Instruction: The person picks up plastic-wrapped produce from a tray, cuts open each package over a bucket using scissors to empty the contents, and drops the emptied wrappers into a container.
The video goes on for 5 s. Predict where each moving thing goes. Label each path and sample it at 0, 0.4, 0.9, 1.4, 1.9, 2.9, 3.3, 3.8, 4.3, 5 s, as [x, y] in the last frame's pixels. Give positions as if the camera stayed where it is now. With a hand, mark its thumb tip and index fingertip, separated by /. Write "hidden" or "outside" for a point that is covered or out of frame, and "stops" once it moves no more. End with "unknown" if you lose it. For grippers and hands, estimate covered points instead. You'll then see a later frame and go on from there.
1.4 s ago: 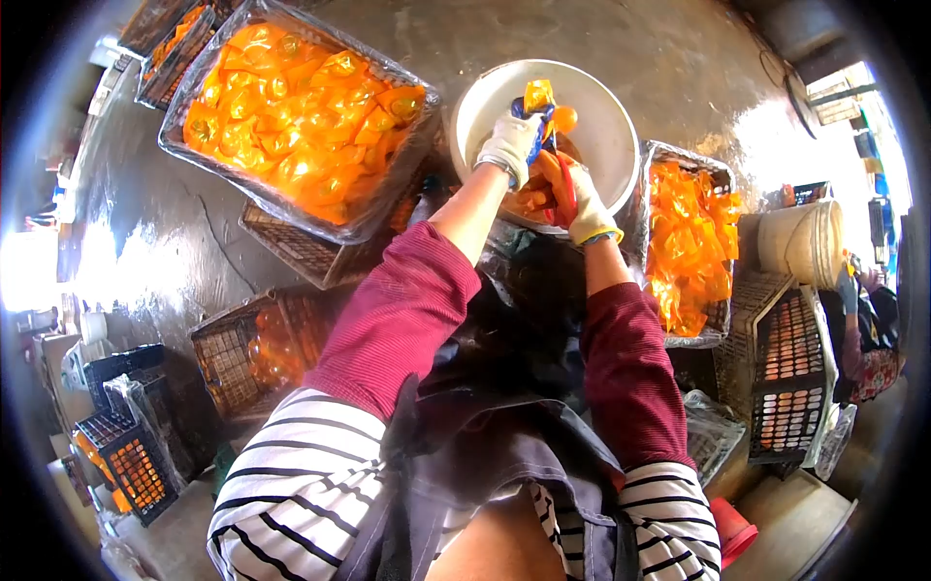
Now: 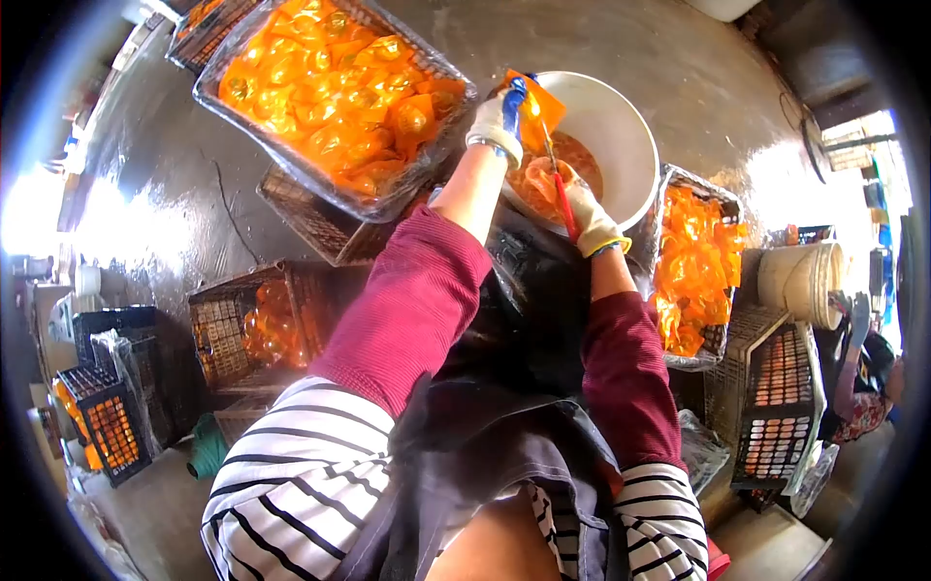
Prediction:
red-handled scissors: [560, 186] [564, 178] [568, 176] [581, 178] [584, 182] [580, 177] [577, 174] [635, 189] [568, 197] [562, 182]
orange plastic produce packet: [535, 109] [550, 118] [560, 122] [564, 125] [575, 120] [570, 118] [570, 115] hidden hidden hidden
orange plastic produce packet: hidden hidden hidden hidden hidden hidden hidden [316, 114] [429, 90] [549, 112]
left hand: [515, 81]/[527, 82] [530, 85]/[549, 90] [560, 123]/[554, 132] [550, 121]/[542, 119] [566, 110]/[567, 111] [563, 128]/[560, 128] [557, 117]/[545, 109] [348, 145]/[325, 120] [416, 74]/[418, 72] [524, 84]/[540, 90]
right hand: [540, 174]/[536, 165] [547, 168]/[548, 165] [548, 167]/[558, 161] [563, 167]/[554, 169] [569, 160]/[561, 164] [570, 161]/[565, 157] [588, 158]/[589, 151] [674, 170]/[638, 146] [578, 160]/[561, 156] [542, 166]/[539, 165]

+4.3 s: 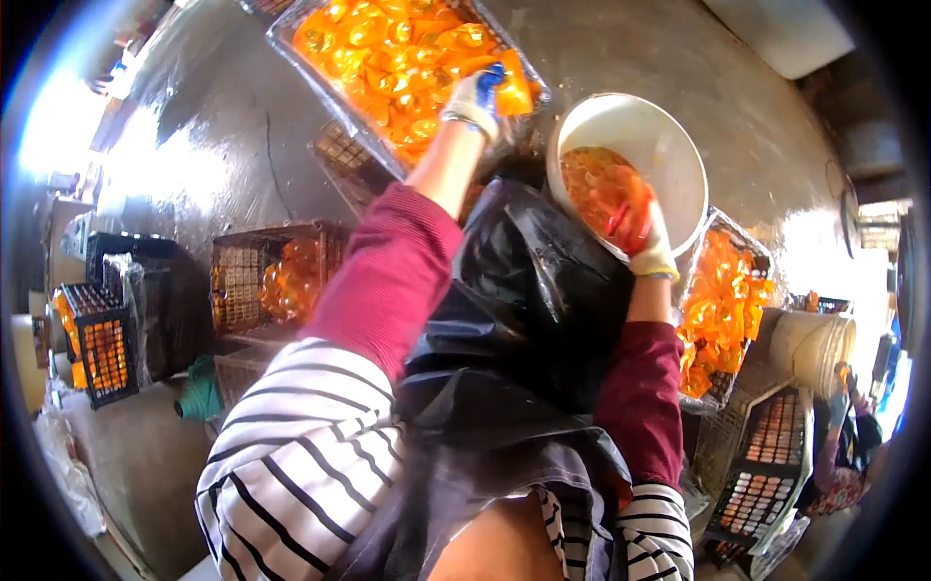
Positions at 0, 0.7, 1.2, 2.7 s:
red-handled scissors: [620, 218] [617, 202] [628, 198] [694, 220]
orange plastic produce packet: [508, 84] [619, 132] [630, 142] hidden
left hand: [499, 67]/[500, 65] [602, 100]/[614, 109] [620, 121]/[625, 124] [501, 116]/[484, 105]
right hand: [637, 184]/[621, 176] [602, 182]/[598, 181] [616, 178]/[607, 180] [738, 230]/[715, 189]

